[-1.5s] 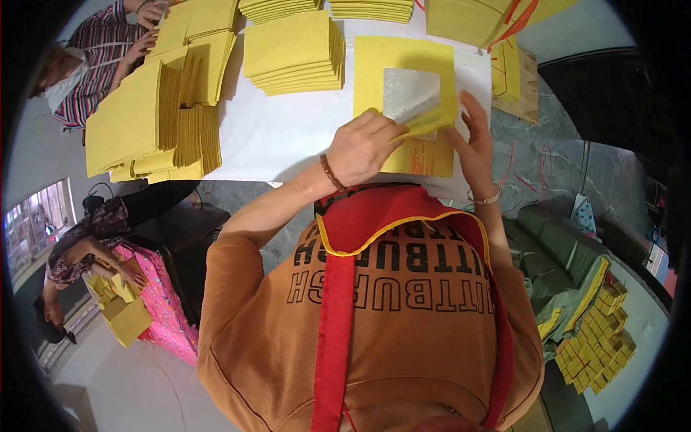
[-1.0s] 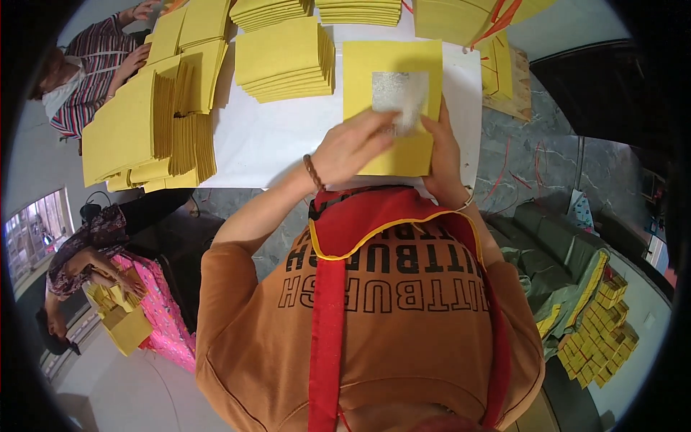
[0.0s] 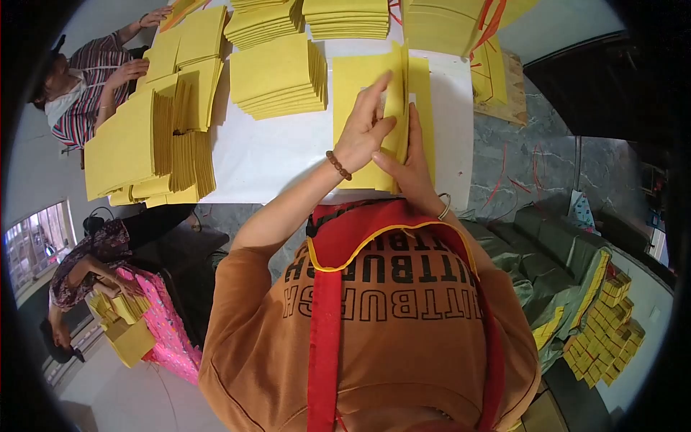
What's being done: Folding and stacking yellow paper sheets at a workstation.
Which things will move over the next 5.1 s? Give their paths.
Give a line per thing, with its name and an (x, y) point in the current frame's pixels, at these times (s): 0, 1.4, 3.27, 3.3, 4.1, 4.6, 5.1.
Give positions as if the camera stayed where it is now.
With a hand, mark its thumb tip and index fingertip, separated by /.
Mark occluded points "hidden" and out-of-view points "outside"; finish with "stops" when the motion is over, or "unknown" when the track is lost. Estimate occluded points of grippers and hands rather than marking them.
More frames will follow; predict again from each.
left hand: (392, 113)/(387, 82) (389, 110)/(389, 102) (394, 112)/(393, 114) (392, 111)/(391, 113) (403, 111)/(399, 99) (396, 110)/(394, 103) (394, 111)/(391, 111)
right hand: (376, 153)/(407, 106) (412, 133)/(413, 109) (422, 133)/(411, 111) (424, 131)/(411, 111) (398, 138)/(410, 109) unknown

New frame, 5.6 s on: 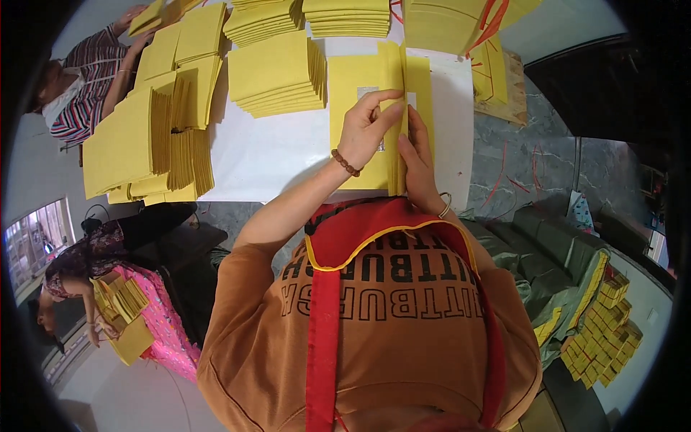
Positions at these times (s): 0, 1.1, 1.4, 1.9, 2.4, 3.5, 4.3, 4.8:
left hand: (397, 112)/(397, 95) (390, 104)/(390, 98) (401, 113)/(399, 101) (402, 113)/(400, 101) (397, 111)/(397, 111) (395, 110)/(398, 112) (395, 112)/(387, 100) (398, 109)/(395, 92)

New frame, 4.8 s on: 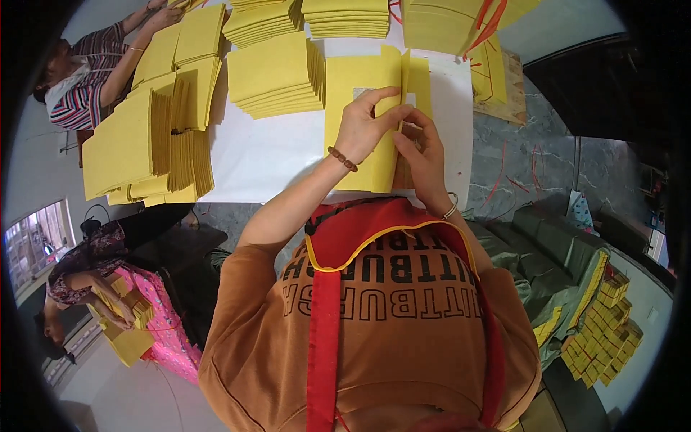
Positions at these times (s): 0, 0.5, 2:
bunch of yellow paper sheets with silver foil: (382, 125) (382, 126) (394, 117)
left hand: (399, 110)/(396, 93) (393, 111)/(391, 104) (359, 97)/(337, 74)
right hand: (396, 136)/(405, 110) (408, 136)/(419, 108) (431, 120)/(428, 95)

